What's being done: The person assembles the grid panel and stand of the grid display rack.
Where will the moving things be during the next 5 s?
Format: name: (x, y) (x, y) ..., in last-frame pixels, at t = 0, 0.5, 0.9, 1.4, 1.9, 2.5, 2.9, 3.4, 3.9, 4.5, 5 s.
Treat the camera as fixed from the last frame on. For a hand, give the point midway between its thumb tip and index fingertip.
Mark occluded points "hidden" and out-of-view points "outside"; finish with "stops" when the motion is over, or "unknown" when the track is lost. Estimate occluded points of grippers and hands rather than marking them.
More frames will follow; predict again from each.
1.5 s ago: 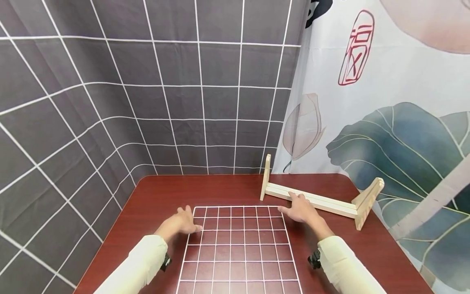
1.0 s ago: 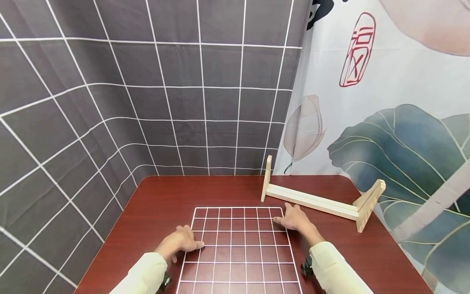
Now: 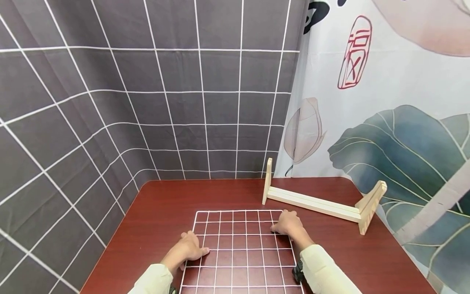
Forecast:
white wire grid panel: (240, 254) (241, 254) (243, 250) (242, 242) (243, 226) (245, 206) (246, 196) (248, 182) (249, 172) stops
left hand: (201, 247) (203, 251) (201, 249) (199, 238) (198, 217) (200, 196) (200, 184) (202, 173) (202, 162) stops
right hand: (282, 225) (284, 218) (285, 216) (285, 204) (289, 186) (294, 165) (298, 154) (303, 143) (309, 130) stops

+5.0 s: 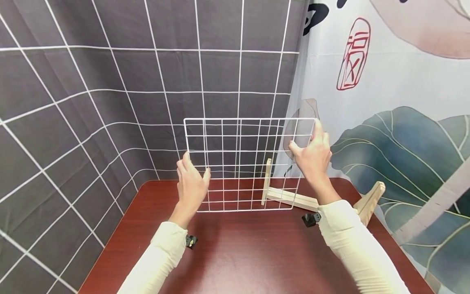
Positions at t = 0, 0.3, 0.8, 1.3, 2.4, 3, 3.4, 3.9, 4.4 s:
left hand: (200, 160) (201, 158) (237, 163) (248, 170) (241, 172) stops
right hand: (307, 129) (307, 128) (306, 127) (308, 129) (304, 130) (306, 133) (306, 133) (317, 141) (351, 155)

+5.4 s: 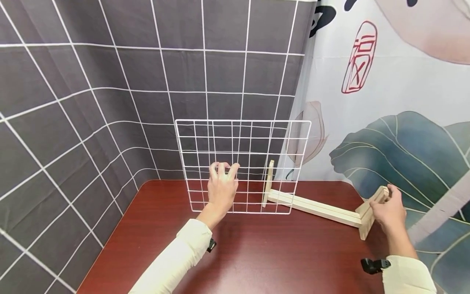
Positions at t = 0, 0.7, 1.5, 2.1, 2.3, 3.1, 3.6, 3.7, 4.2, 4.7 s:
wooden rack stand: (312, 207) (312, 206) (310, 206) (300, 205) (297, 205) (281, 204) (269, 204) (267, 204) (257, 205) (251, 204)
right hand: (388, 193) (389, 195) (386, 195) (371, 190) (365, 189) (345, 184) (329, 183) (326, 183) (315, 181) (306, 181)

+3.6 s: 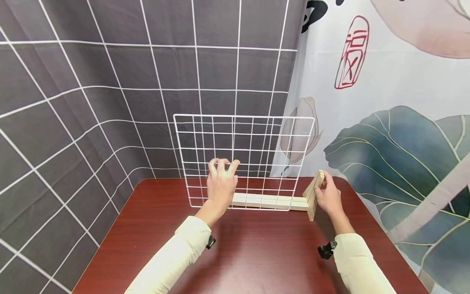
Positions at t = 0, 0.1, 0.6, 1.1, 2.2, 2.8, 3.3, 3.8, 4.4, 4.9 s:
white wire grid panel: (240, 170) (240, 170) (240, 169) (240, 168) (243, 150) (245, 136) (248, 131) (246, 131) (246, 133) (246, 135)
wooden rack stand: (264, 201) (262, 201) (252, 202) (246, 202) stops
left hand: (238, 169) (238, 169) (239, 168) (238, 168) (238, 149) (243, 134) (245, 129) (243, 129) (243, 130) (243, 133)
right hand: (324, 179) (321, 179) (310, 178) (301, 178) stops

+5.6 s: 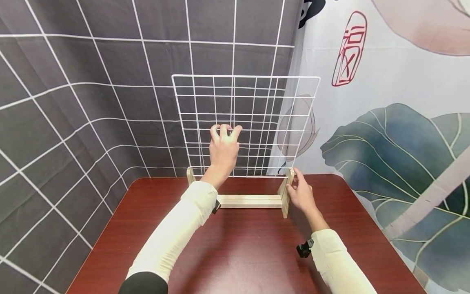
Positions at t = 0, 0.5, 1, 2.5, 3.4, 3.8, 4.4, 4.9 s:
left hand: (240, 134) (240, 136) (239, 136) (241, 140) (212, 106) (189, 94) (192, 95) (192, 98)
right hand: (294, 177) (295, 177) (306, 149) (305, 93) (306, 95) (306, 95) (308, 98) (306, 100)

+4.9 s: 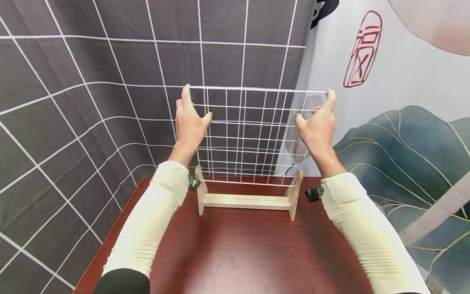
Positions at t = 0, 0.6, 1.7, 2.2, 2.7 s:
white wire grid panel: (250, 145) (250, 149) (250, 160) (250, 165) (249, 167)
left hand: (202, 98) (201, 105) (203, 121) (204, 128) (203, 131)
right hand: (317, 101) (313, 107) (308, 123) (305, 129) (303, 131)

